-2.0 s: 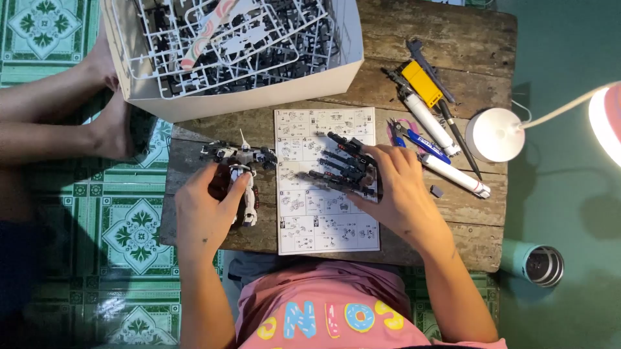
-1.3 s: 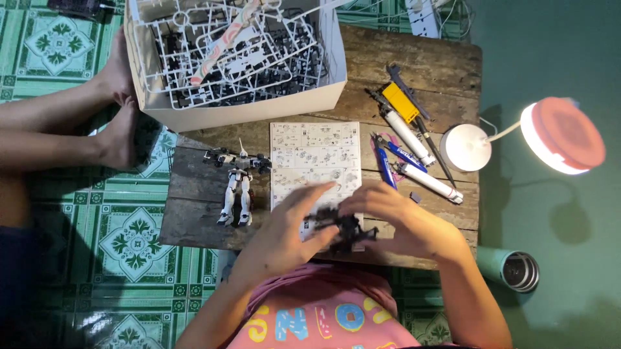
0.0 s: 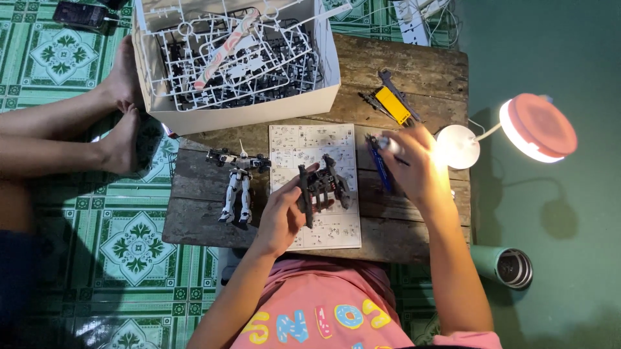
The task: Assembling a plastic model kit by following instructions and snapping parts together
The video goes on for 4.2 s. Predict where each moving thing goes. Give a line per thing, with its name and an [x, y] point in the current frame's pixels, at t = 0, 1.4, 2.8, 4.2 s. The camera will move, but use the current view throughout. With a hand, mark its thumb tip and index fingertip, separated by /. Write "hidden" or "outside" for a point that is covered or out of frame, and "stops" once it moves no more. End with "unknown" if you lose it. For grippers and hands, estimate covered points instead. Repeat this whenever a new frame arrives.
black model backpack assembly: [322, 186] [326, 198] [330, 201] [320, 196]
white model fuel tank with red stripe: [390, 146] [389, 207] [381, 221] [381, 205]
left hand: [293, 196]/[305, 181] [302, 197]/[322, 180] [315, 208]/[331, 188] [306, 202]/[310, 187]
right hand: [383, 152]/[384, 134] [390, 219]/[389, 189] [378, 225]/[379, 212] [430, 223]/[441, 186]

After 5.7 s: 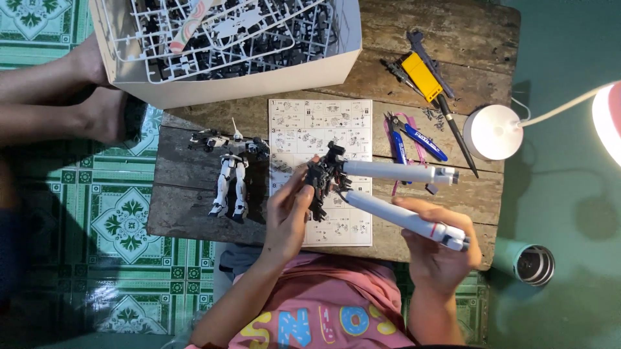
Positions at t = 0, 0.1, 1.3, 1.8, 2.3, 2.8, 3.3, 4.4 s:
black model backpack assembly: [326, 176] [326, 177] [328, 175] [318, 167] [317, 168] [311, 173] [312, 159] hidden
white model fuel tank with red stripe: [398, 172] [399, 172] [400, 179] [384, 174] [383, 178] [383, 187] [371, 179] [373, 182]
white model fuel tank with red stripe: [403, 218] [399, 216] [377, 216] [345, 210] [336, 209] [348, 227] [346, 222] [371, 231]
left hand: [309, 189]/[312, 163] [310, 190]/[315, 164] [315, 189]/[322, 164] [299, 177]/[301, 159] [298, 174]/[309, 157] [299, 187]/[312, 162] [329, 224]/[323, 195] [331, 199]/[345, 181]
right hand: [406, 228]/[424, 217] [401, 224]/[419, 214] [374, 222]/[384, 210] [346, 228]/[362, 198] [398, 254]/[415, 240] [419, 209]/[437, 190] [404, 198]/[417, 184] [375, 198]/[370, 174]

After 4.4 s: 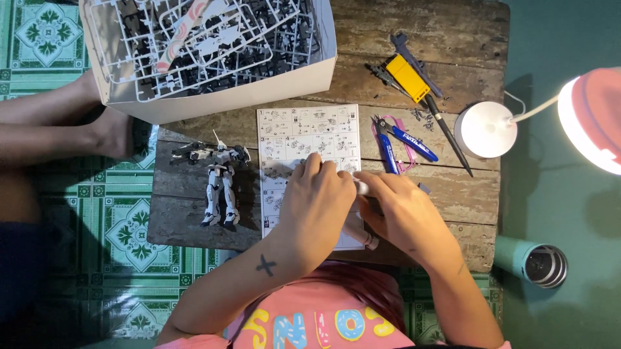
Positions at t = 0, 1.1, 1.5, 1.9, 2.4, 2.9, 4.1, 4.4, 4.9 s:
black model backpack assembly: hidden hidden hidden [328, 198] [318, 204] [316, 206] [310, 205] [308, 207] [302, 202]
white model fuel tank with red stripe: [361, 187] [354, 173] [354, 175] [354, 177] [346, 192] [344, 200] [344, 200] [343, 203] [341, 198]
white model fuel tank with red stripe: [361, 236] [366, 238] [368, 229] [373, 236] [364, 243] [368, 248] [364, 251] [364, 252] [362, 245]
left hand: [320, 205]/[333, 187] [323, 201]/[329, 192] [346, 193]/[339, 163] [343, 251]/[347, 165] [320, 235]/[334, 169] [319, 236]/[330, 173] [313, 239]/[322, 173] [313, 237]/[321, 174] [308, 234]/[317, 168]
right hand: [364, 203]/[356, 179] [362, 190]/[364, 191] [357, 192]/[360, 187] [347, 192]/[359, 176] [346, 200]/[358, 197] [359, 199]/[363, 208] [348, 209]/[357, 198] [350, 211]/[356, 200] [349, 205]/[351, 189]

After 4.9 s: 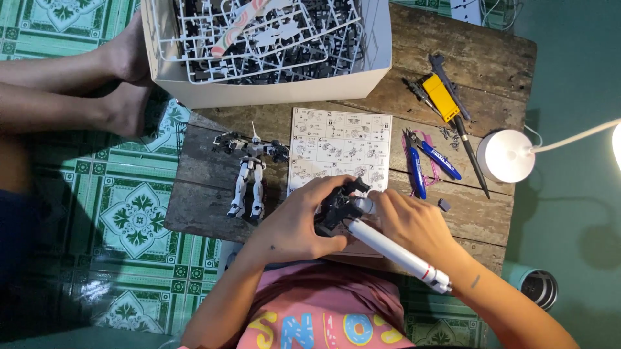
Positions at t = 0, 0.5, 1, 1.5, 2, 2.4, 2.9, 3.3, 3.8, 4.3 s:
black model backpack assembly: [339, 205] [328, 209] [326, 203] [329, 185] [333, 183] [329, 187] [327, 190] [324, 192] stops
white model fuel tank with red stripe: [365, 206] [392, 227] [401, 236] [384, 238] [389, 236] [397, 240] [401, 235] [403, 232] [404, 229] [409, 232]
white model fuel tank with red stripe: [398, 254] [375, 282] [347, 277] [314, 236] [324, 239] [334, 253] [343, 261] [351, 263] [355, 268] [357, 277]
left hand: [345, 237]/[355, 174] [340, 241]/[353, 187] [338, 223]/[351, 168] [348, 202]/[347, 170] [351, 202]/[351, 171] [348, 201]/[344, 172] [348, 202]/[345, 171] [348, 202]/[340, 171] [348, 203]/[338, 170] [349, 208]/[333, 171]
right hand: [373, 213]/[376, 197] [391, 239]/[401, 230] [396, 247]/[416, 232] [367, 257]/[398, 249] [370, 249]/[398, 237] [383, 253]/[403, 244] [392, 241]/[412, 238] [399, 236]/[447, 240] [397, 235]/[414, 236] [404, 240]/[424, 234]

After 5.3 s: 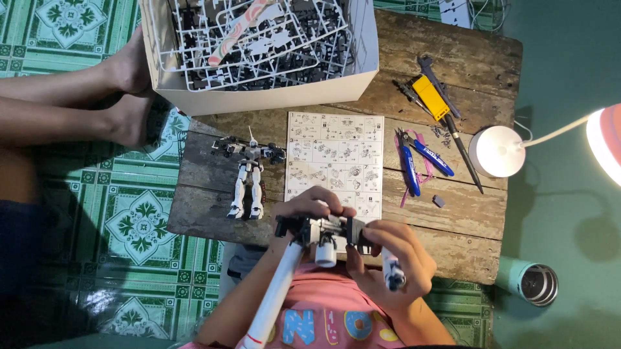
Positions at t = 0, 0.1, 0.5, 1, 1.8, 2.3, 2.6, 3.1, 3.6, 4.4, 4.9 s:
black model backpack assembly: [323, 232] [323, 235] [320, 245] [320, 247] [334, 233] [337, 222] [339, 224] [346, 227] [356, 231] [366, 239] [363, 242]
white model fuel tank with red stripe: [392, 269] [390, 275] [388, 280] [392, 287] [400, 244] [398, 235] [399, 234] [402, 233] [413, 234] [426, 246] [426, 254]
white model fuel tank with red stripe: [275, 294] [269, 296] [268, 300] [289, 303] [309, 297] [308, 292] [312, 291] [333, 295] [362, 304] [364, 305] [357, 308]
left hand: [317, 221]/[327, 213] [316, 225]/[326, 218] [297, 242]/[322, 232] [330, 256]/[339, 233] [343, 235]/[351, 223] [346, 236]/[351, 207] [344, 233]/[351, 207] [350, 249]/[351, 211] [353, 270]/[348, 225] [341, 250]/[343, 238] [339, 256]/[339, 256]
right hand: [353, 247]/[369, 233] [351, 254]/[367, 239] [351, 260]/[369, 249] [358, 247]/[354, 233] [365, 232]/[358, 225] [363, 224]/[362, 217] [363, 223]/[361, 219] [358, 227]/[357, 217] [364, 231]/[368, 218] [387, 239]/[384, 226] [385, 248]/[384, 233]

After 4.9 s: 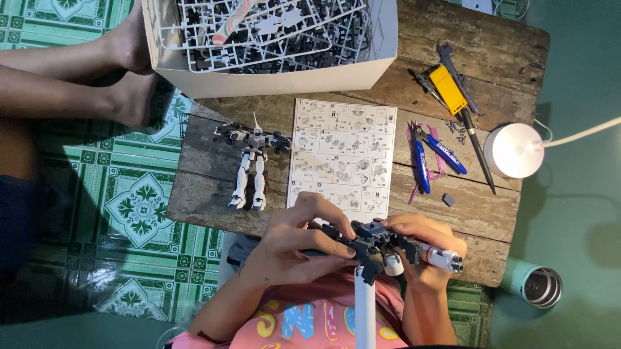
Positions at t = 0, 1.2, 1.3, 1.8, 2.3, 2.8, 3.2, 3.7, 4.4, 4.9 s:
black model backpack assembly: [374, 241] [369, 235] [367, 233] [373, 202] [382, 211] [384, 224] [385, 240] [381, 238] [377, 226] [376, 214]
white model fuel tank with red stripe: [438, 257] [424, 272] [422, 272] [428, 249] [440, 250] [442, 256] [440, 265] [439, 267] [435, 263] [439, 257]
white model fuel tank with red stripe: [365, 310] [331, 299] [326, 296] [332, 256] [341, 259] [347, 263] [343, 273] [336, 293] [335, 288] [341, 277]
left hand: [350, 256]/[350, 257] [340, 244]/[345, 240] [342, 239]/[346, 232] [351, 208]/[363, 202] [354, 230]/[360, 203] [355, 231]/[362, 220] [361, 253]/[366, 235] [351, 247]/[361, 236] [351, 242]/[356, 223] [350, 228]/[356, 211]
right hand: [395, 248]/[394, 232] [402, 257]/[392, 235] [392, 248]/[387, 232] [402, 207]/[389, 212] [409, 236]/[410, 219] [411, 242]/[411, 234] [411, 265]/[413, 249] [406, 253]/[408, 245] [408, 239]/[404, 233] [412, 220]/[404, 219]

